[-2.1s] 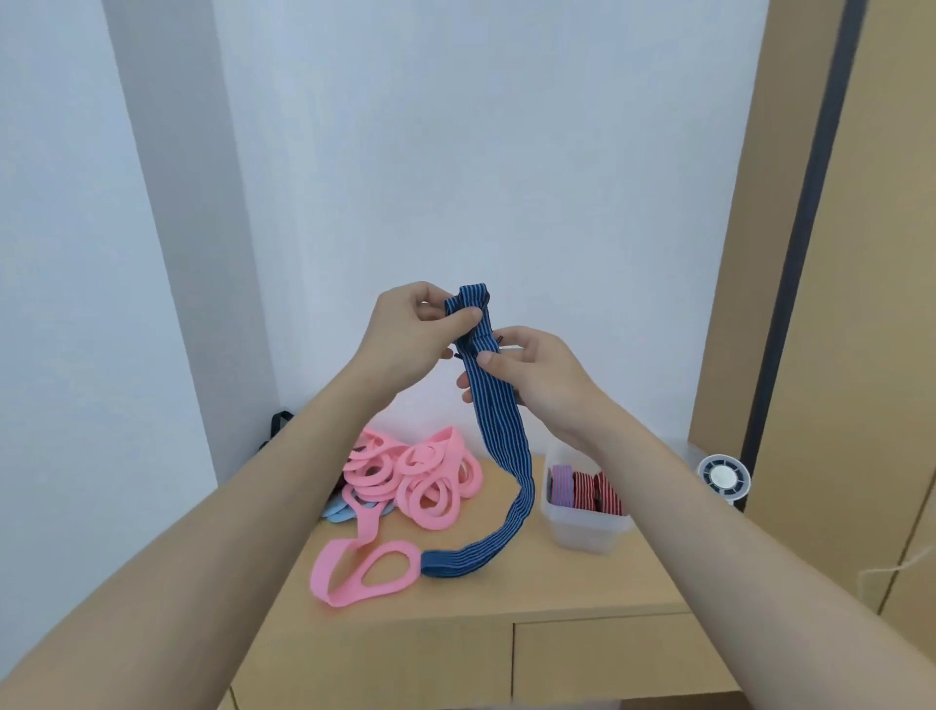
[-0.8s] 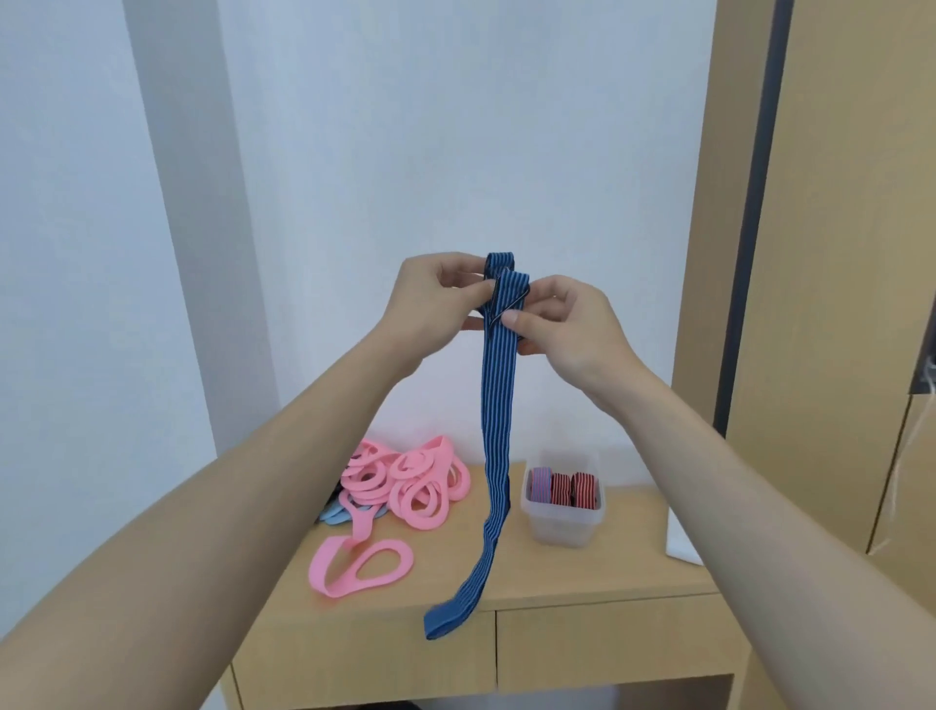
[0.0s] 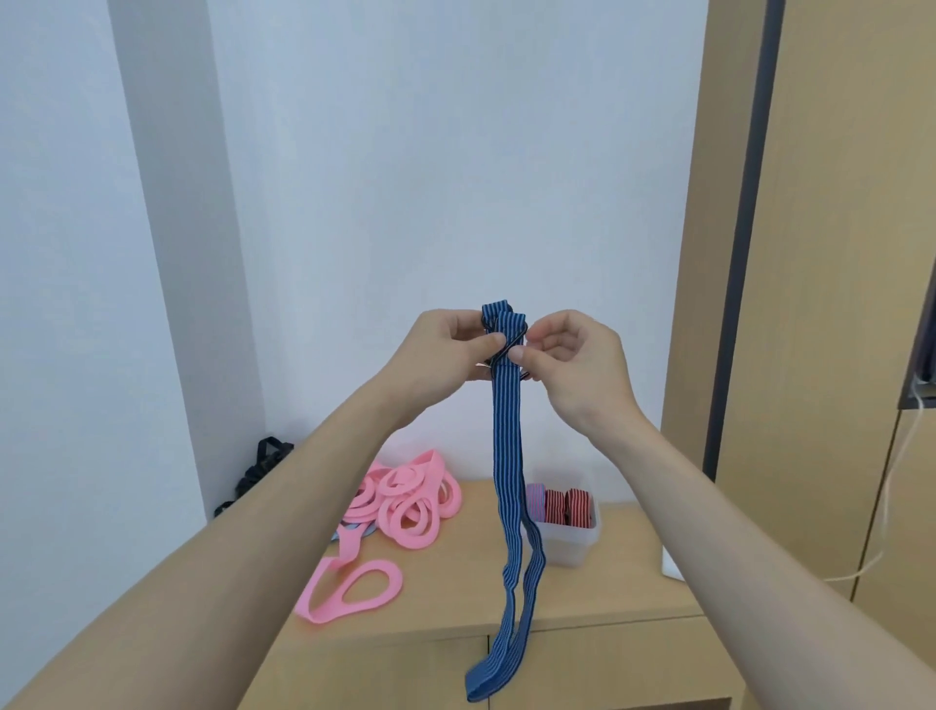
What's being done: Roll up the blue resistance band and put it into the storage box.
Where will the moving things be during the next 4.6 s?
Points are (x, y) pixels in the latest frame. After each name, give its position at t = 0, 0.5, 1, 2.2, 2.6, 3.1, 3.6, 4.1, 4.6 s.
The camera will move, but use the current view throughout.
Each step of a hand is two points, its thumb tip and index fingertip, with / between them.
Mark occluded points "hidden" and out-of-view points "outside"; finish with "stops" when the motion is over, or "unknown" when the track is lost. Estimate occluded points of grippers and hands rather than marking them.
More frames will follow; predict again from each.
blue striped resistance band: (507, 454) (534, 460) (506, 478) (495, 491) (481, 489) (473, 497) (488, 506) (484, 511) (516, 511)
left hand: (495, 337)/(515, 333) (506, 353)/(528, 354) (505, 381)/(508, 342) (495, 398)/(508, 401) (498, 431)/(514, 407) (506, 438)/(529, 403) (513, 449)/(528, 409) (507, 428)/(507, 448) (490, 440)/(503, 411)
right hand: (515, 353)/(530, 341) (531, 356)/(533, 342) (523, 366)/(510, 351) (527, 400)/(508, 387) (509, 423)/(500, 405) (522, 391)/(503, 388) (531, 407)/(522, 414) (511, 401)/(505, 399) (522, 438)/(497, 422)

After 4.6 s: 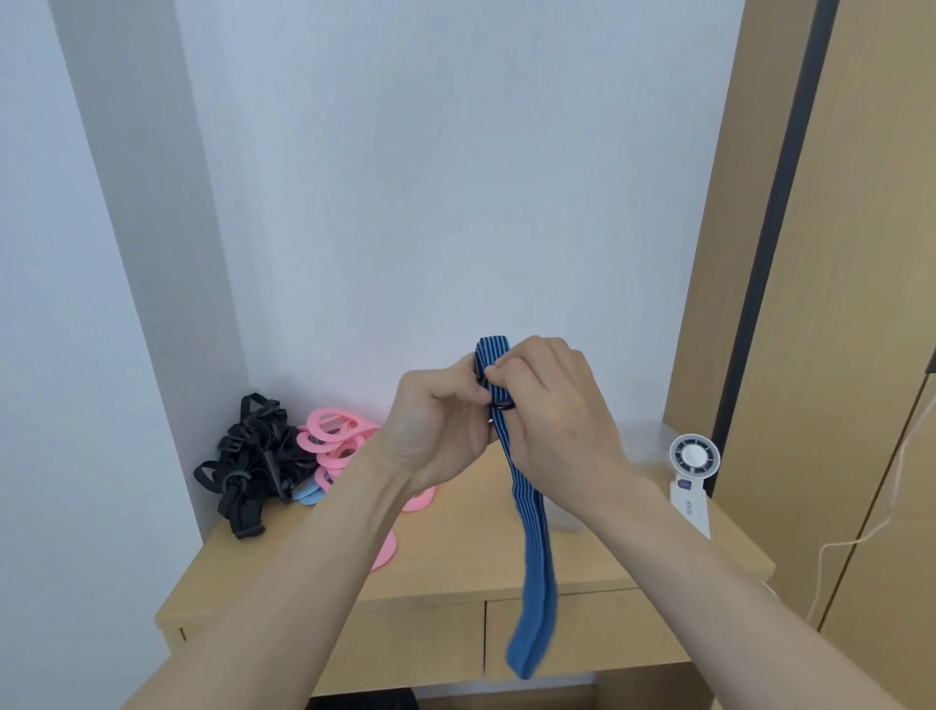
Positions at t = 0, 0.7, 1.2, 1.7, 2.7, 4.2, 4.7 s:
blue striped resistance band: (522, 480) (491, 481) (493, 496) (510, 518) (506, 590) outside outside
left hand: (496, 402)/(510, 369) (492, 427)/(488, 337) (501, 447)/(508, 405) (522, 430)/(537, 453) (543, 540)/(543, 456) outside outside
right hand: (530, 399)/(502, 381) (500, 386)/(495, 379) (511, 403)/(499, 382) (531, 430)/(504, 391) (536, 496)/(523, 498) outside outside

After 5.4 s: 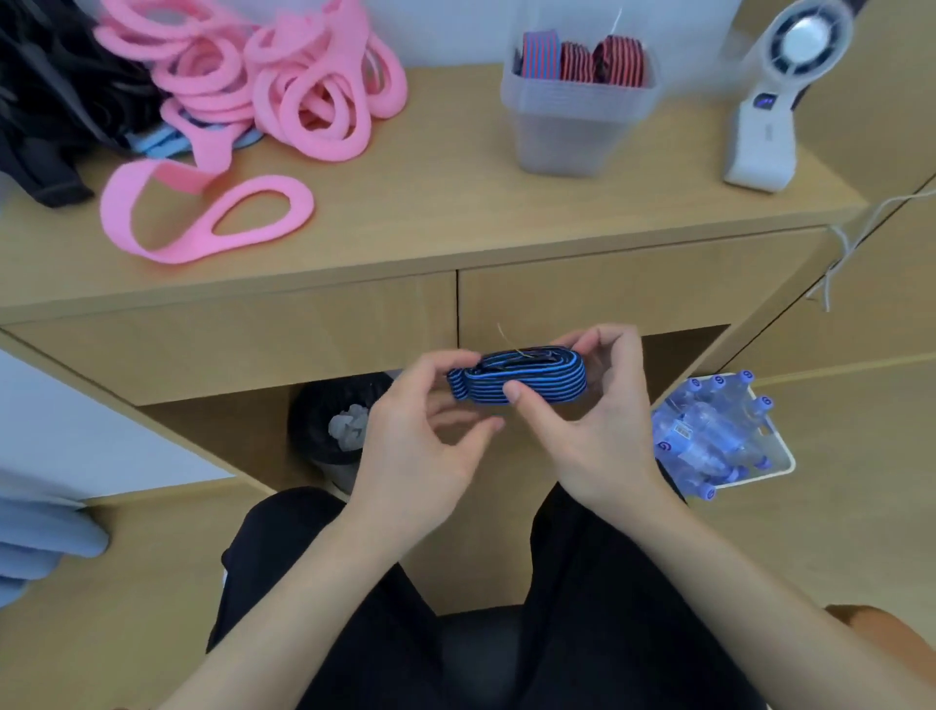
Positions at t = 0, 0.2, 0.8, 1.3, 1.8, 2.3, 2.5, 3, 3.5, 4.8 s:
blue striped resistance band: (521, 375) (682, 184) hidden outside outside outside outside outside stops
left hand: (495, 421)/(483, 360) (517, 300)/(525, 251) outside (537, 24)/outside (546, 34)/(549, 1) (528, 30)/(544, 20) (530, 30)/(543, 25) outside (259, 72)/(284, 46) (578, 121)/(550, 94)
right hand: (508, 388)/(570, 355) (567, 265)/(652, 242) outside (636, 9)/outside (643, 19)/outside (632, 28)/outside (623, 43)/(622, 11) (655, 12)/outside outside (660, 65)/(646, 67)

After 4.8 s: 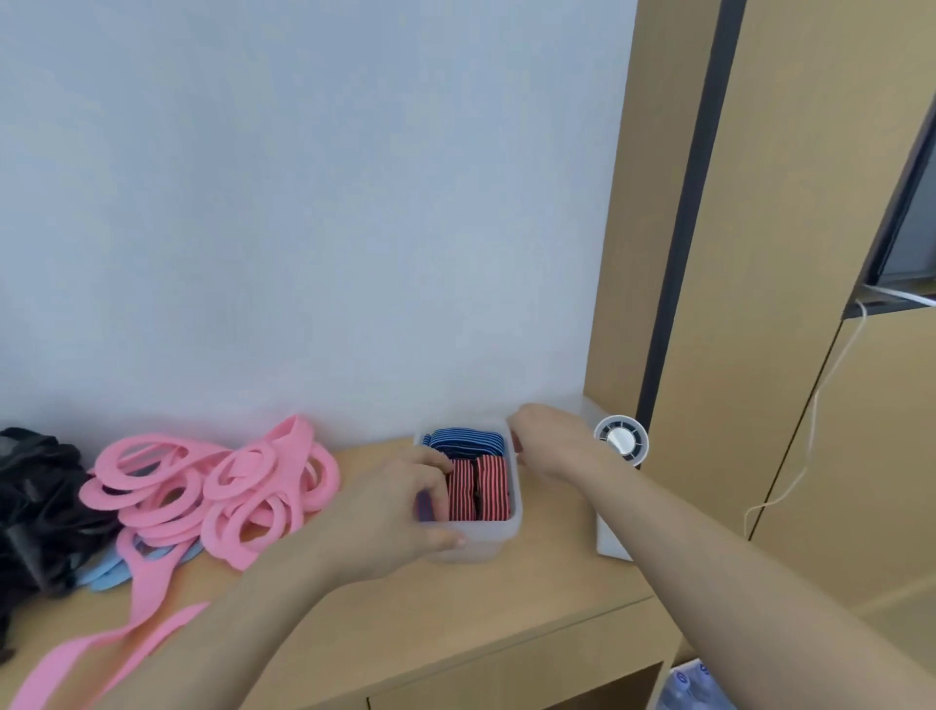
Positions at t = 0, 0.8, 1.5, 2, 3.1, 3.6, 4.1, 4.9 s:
blue striped resistance band: (465, 442) (465, 442) (465, 442) (465, 442) (408, 498) (411, 501) (413, 511) (409, 509)
clear storage box with rolled bands: (469, 490) (469, 490) (469, 490) (469, 490) (376, 528) (381, 526) (374, 537) (361, 529)
empty clear storage box: (472, 543) (472, 543) (472, 543) (472, 543) (385, 567) (389, 567) (383, 580) (366, 568)
clear plastic lid: hidden (519, 436) (460, 379) (411, 461) (382, 493) (388, 495) (381, 506) (378, 504)
left hand: (460, 540)/(434, 524) (398, 542)/(369, 534) (388, 511)/(376, 503) (351, 482)/(361, 472) (342, 488)/(316, 519) (366, 503)/(333, 459) (391, 558)/(352, 462) (361, 563)/(330, 452)
right hand: (531, 444)/(522, 444) (520, 395)/(516, 404) (517, 283)/(498, 271) (479, 399)/(471, 406) (468, 470)/(456, 456) (437, 477)/(423, 447) (425, 491)/(423, 443) (421, 553)/(417, 459)

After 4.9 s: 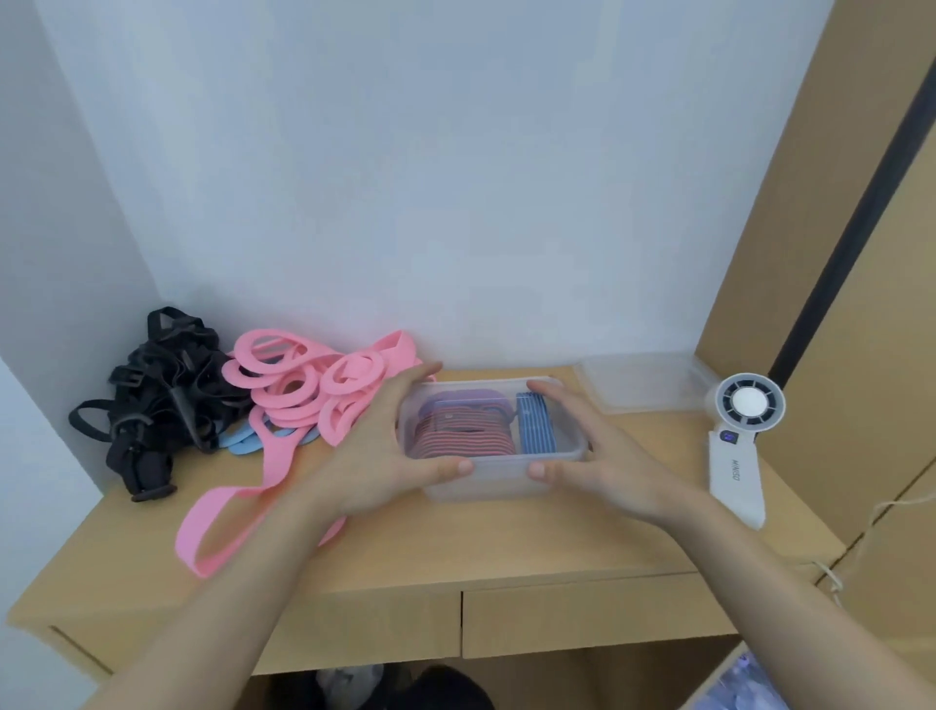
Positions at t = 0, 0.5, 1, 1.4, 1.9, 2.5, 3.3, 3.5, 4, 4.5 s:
blue striped resistance band: (535, 425) (530, 415) (534, 425) (536, 417) (536, 421) (539, 422) (522, 411) (520, 408) (547, 389) (548, 337)
clear storage box with rolled bands: (491, 433) (488, 425) (491, 439) (496, 427) (495, 436) (497, 434) (485, 434) (484, 431) (498, 379) (512, 328)
empty clear storage box: (491, 471) (491, 461) (491, 475) (499, 463) (494, 472) (496, 472) (491, 472) (492, 470) (494, 454) (491, 441)
clear plastic lid: (491, 419) (488, 413) (491, 426) (495, 415) (494, 422) (497, 422) (483, 421) (481, 417) (496, 350) (512, 308)
left hand: (472, 470)/(442, 365) (470, 467)/(441, 369) (469, 466)/(435, 375) (460, 453)/(430, 375) (460, 454)/(427, 372) (467, 465)/(428, 377) (470, 461)/(418, 362) (472, 461)/(408, 357) (468, 455)/(438, 383) (444, 437)/(432, 380)
right hand: (528, 473)/(525, 385) (536, 464)/(534, 391) (539, 458)/(534, 385) (542, 448)/(537, 384) (536, 441)/(542, 381) (520, 455)/(520, 388) (479, 448)/(478, 386) (480, 445)/(479, 380) (489, 358)/(480, 328) (501, 320)/(503, 296)

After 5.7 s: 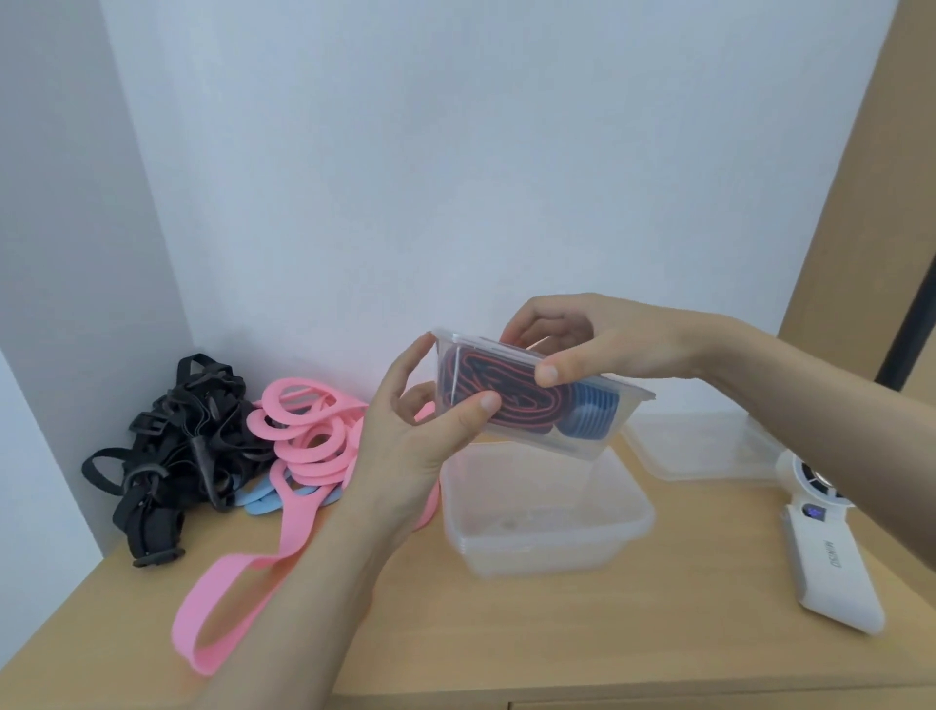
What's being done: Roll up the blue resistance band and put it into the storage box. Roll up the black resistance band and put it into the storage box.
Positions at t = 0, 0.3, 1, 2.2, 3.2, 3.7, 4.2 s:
blue striped resistance band: (589, 408) (602, 384) (582, 415) stops
clear storage box with rolled bands: (535, 395) (551, 368) (544, 418) (553, 409) stops
clear plastic lid: (541, 363) (552, 341) (543, 408) (553, 401) stops
left hand: (502, 405)/(442, 341) (488, 413)/(448, 357) (516, 542)/(491, 458) (240, 553)/(261, 537) (151, 484)/(141, 492) (144, 519)/(132, 498) (150, 503)/(137, 480)
right hand: (532, 381)/(508, 353) (540, 380)/(525, 319) (554, 443)/(539, 404) (471, 511)/(460, 511) (216, 461)/(198, 463) (217, 482)/(224, 441) (193, 381)/(209, 381)

